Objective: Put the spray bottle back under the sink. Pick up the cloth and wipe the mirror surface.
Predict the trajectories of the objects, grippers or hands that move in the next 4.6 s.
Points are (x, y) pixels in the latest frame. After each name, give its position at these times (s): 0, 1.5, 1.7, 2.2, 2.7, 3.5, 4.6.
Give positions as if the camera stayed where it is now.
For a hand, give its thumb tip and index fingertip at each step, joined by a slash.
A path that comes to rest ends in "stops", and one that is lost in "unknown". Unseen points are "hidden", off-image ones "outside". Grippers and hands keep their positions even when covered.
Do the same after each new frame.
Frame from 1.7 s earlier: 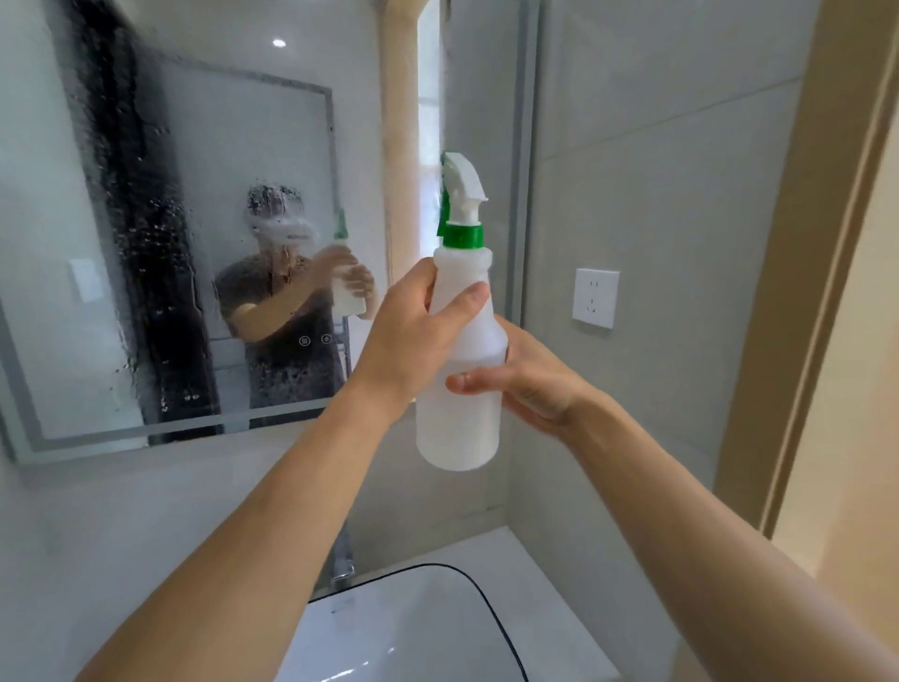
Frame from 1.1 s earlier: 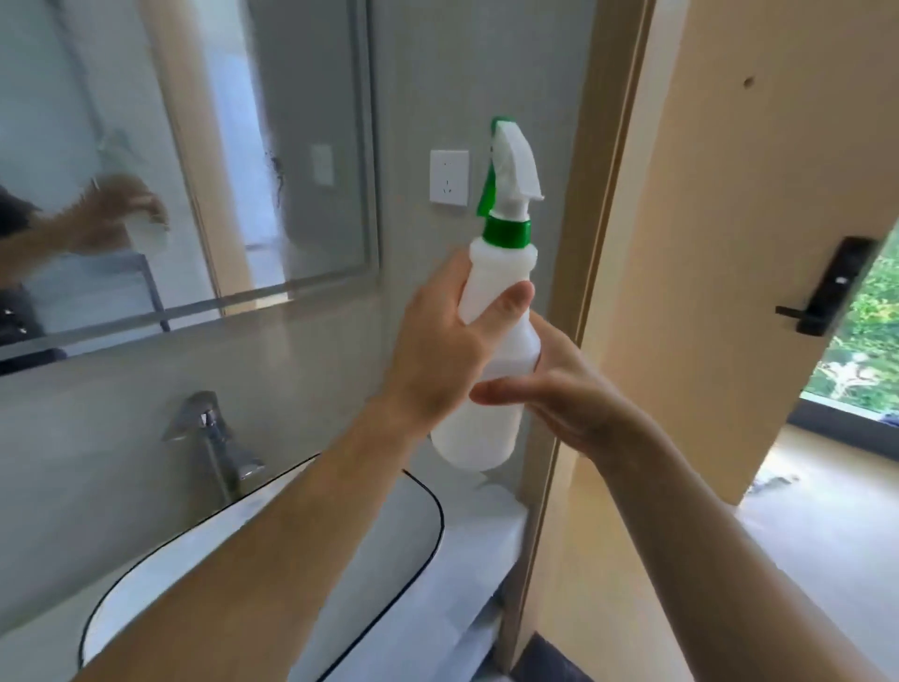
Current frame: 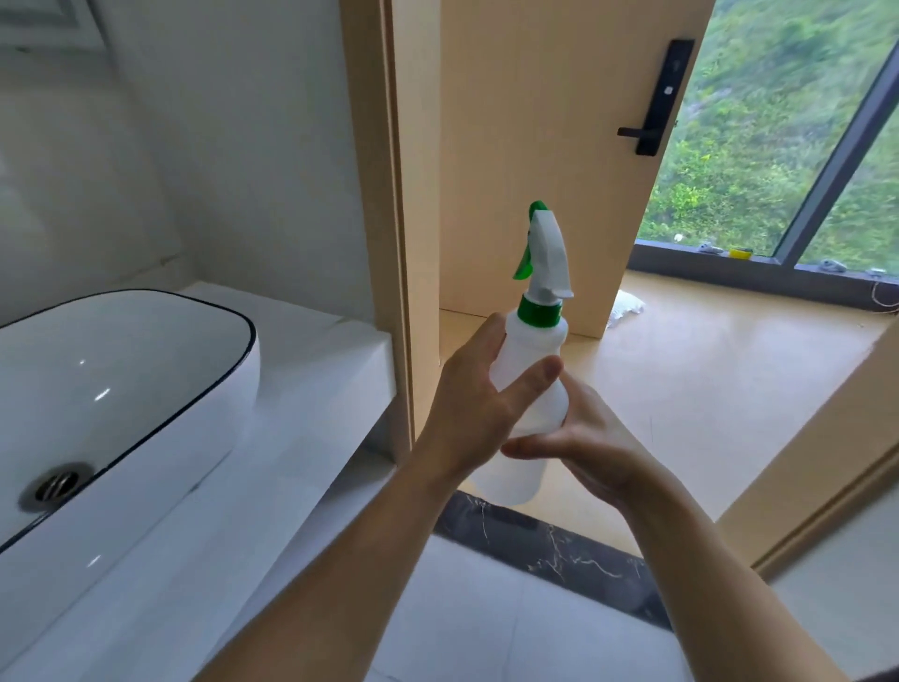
white spray bottle with green trigger: (528, 363) (389, 523) (379, 520) (306, 539) (283, 574) (286, 563) hidden
left hand: (558, 355)/(538, 315) (401, 499)/(395, 482) (388, 508)/(384, 489) (318, 522)/(305, 501) (268, 513)/(250, 510) (374, 462)/(383, 482) unknown
right hand: (499, 431)/(504, 356) (369, 540)/(369, 499) (344, 541)/(353, 505) (280, 559)/(287, 529) (259, 541)/(259, 508) (386, 454)/(387, 478) outside

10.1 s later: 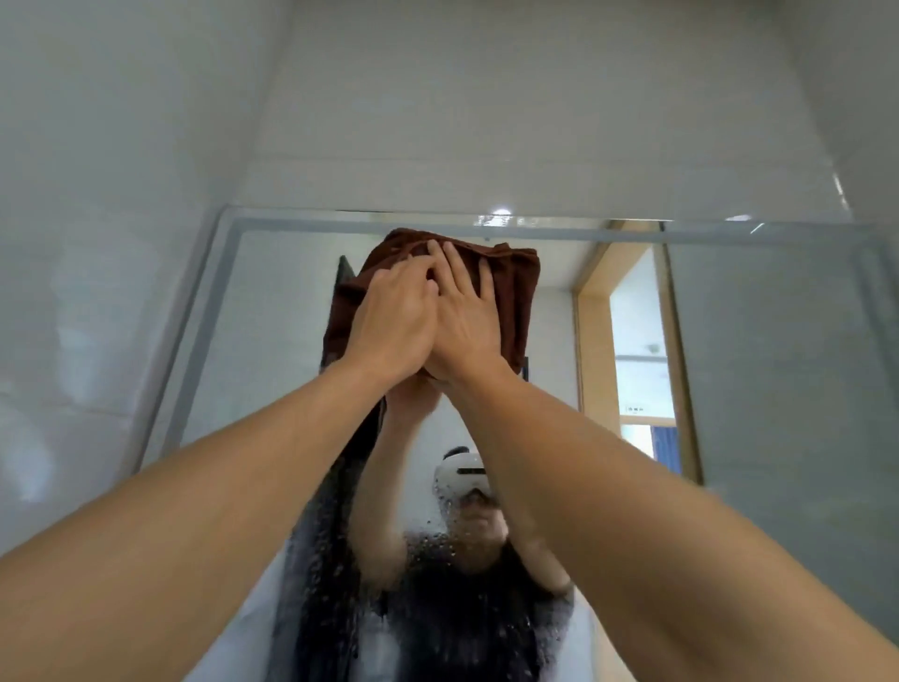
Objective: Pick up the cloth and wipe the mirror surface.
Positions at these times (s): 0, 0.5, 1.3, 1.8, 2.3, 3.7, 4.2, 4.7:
brown cloth: (433, 302) (746, 321) (306, 302) (438, 302) (333, 294) (223, 433) (326, 587) (393, 506)
left hand: (429, 280)/(436, 262) (776, 310)/(750, 271) (291, 307)/(264, 258) (475, 301)/(464, 247) (381, 272)/(325, 242) (264, 421)/(222, 375) (363, 626)/(369, 521) (457, 494)/(393, 447)
right hand: (403, 310)/(417, 251) (716, 331)/(746, 264) (307, 298)/(303, 255) (465, 331)/(458, 296) (518, 341)/(512, 290) (444, 393)/(442, 336) (437, 443)/(436, 381) (495, 450)/(486, 380)

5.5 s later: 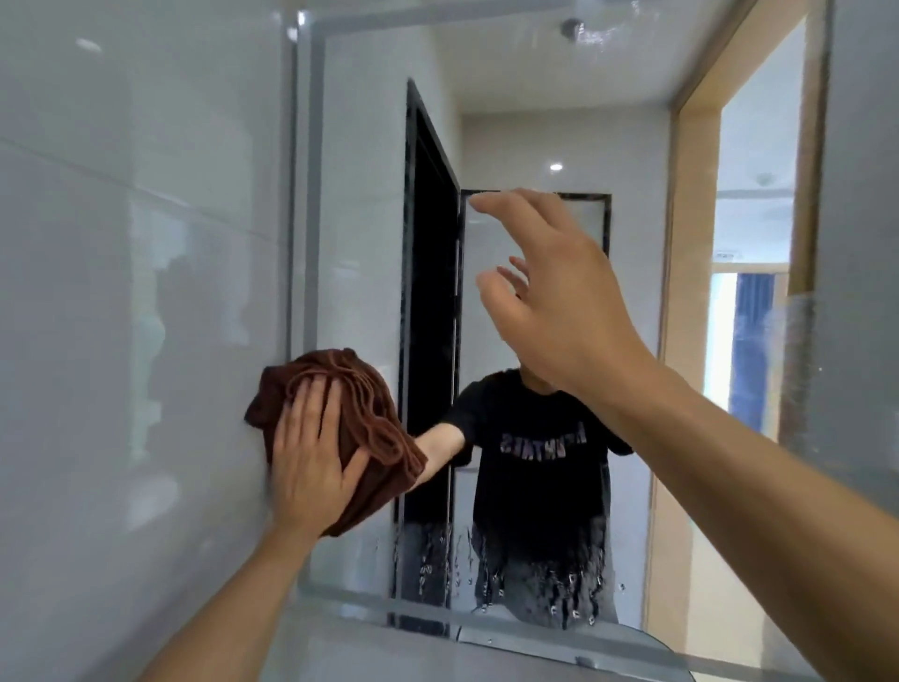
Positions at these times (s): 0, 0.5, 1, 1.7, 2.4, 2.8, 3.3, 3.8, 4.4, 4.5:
brown cloth: (334, 436) (535, 465) (602, 580) (334, 557) (692, 496) (725, 276) (656, 165) (751, 108) (635, 45) (653, 39)
left hand: (365, 434)/(329, 386) (601, 463)/(544, 410) (652, 627)/(645, 544) (369, 559)/(335, 509) (759, 528)/(747, 451) (819, 281)/(771, 207) (727, 150)/(685, 84) (748, 74)/(770, 25) (557, 63)/(564, 44) (577, 69)/(579, 54)
right hand: (490, 272)/(476, 204) (604, 324)/(589, 255) (628, 359)/(613, 289) (476, 438)/(464, 377) (798, 413)/(771, 348) outside (873, 263)/(855, 204) (773, 120)/(780, 52) (579, 34)/outside (604, 28)/outside

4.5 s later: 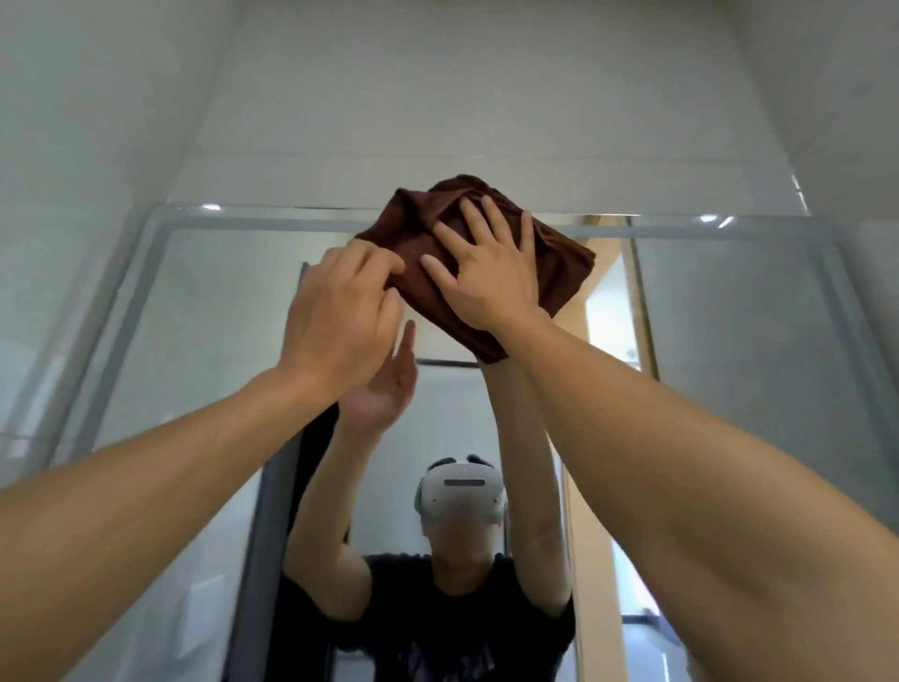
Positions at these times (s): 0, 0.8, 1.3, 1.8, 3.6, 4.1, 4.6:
brown cloth: (475, 264) (791, 287) (562, 329) (833, 402) hidden outside outside
left hand: (388, 288)/(397, 274) (559, 366)/(559, 331) (578, 444)/(552, 456) (671, 423)/(654, 401) outside outside outside
right hand: (429, 254)/(435, 221) (752, 253)/(783, 240) (514, 326)/(525, 291) (797, 381)/(809, 344) unknown

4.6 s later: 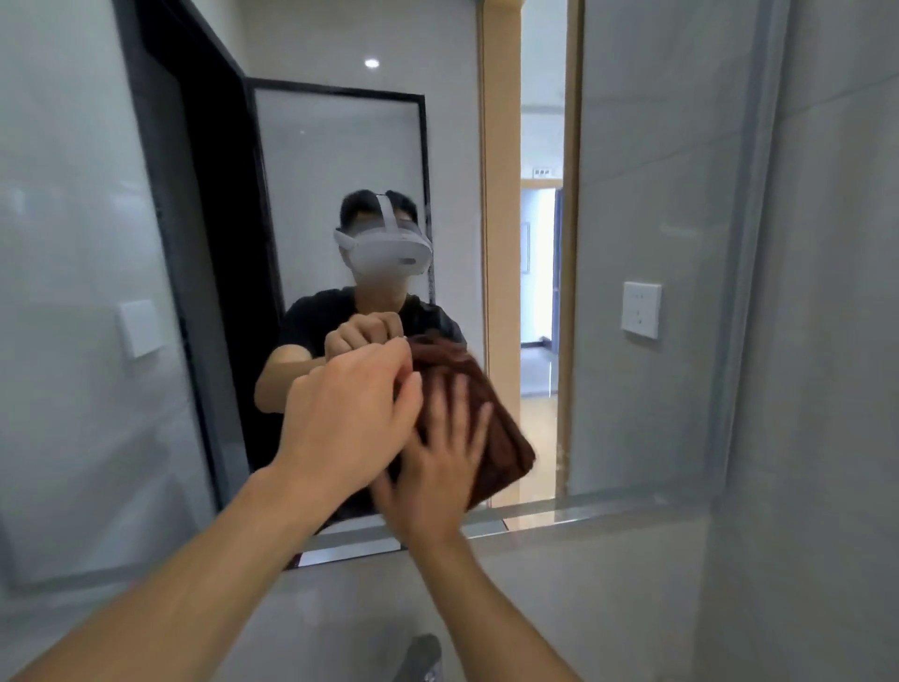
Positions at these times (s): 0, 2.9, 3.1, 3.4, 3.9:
brown cloth: (438, 425) (190, 565) (202, 570) (200, 556) (127, 584)
left hand: (415, 369)/(403, 381) (202, 558)/(168, 580) (183, 578)/(217, 608) (181, 543)/(145, 613) (133, 540)/(70, 595)

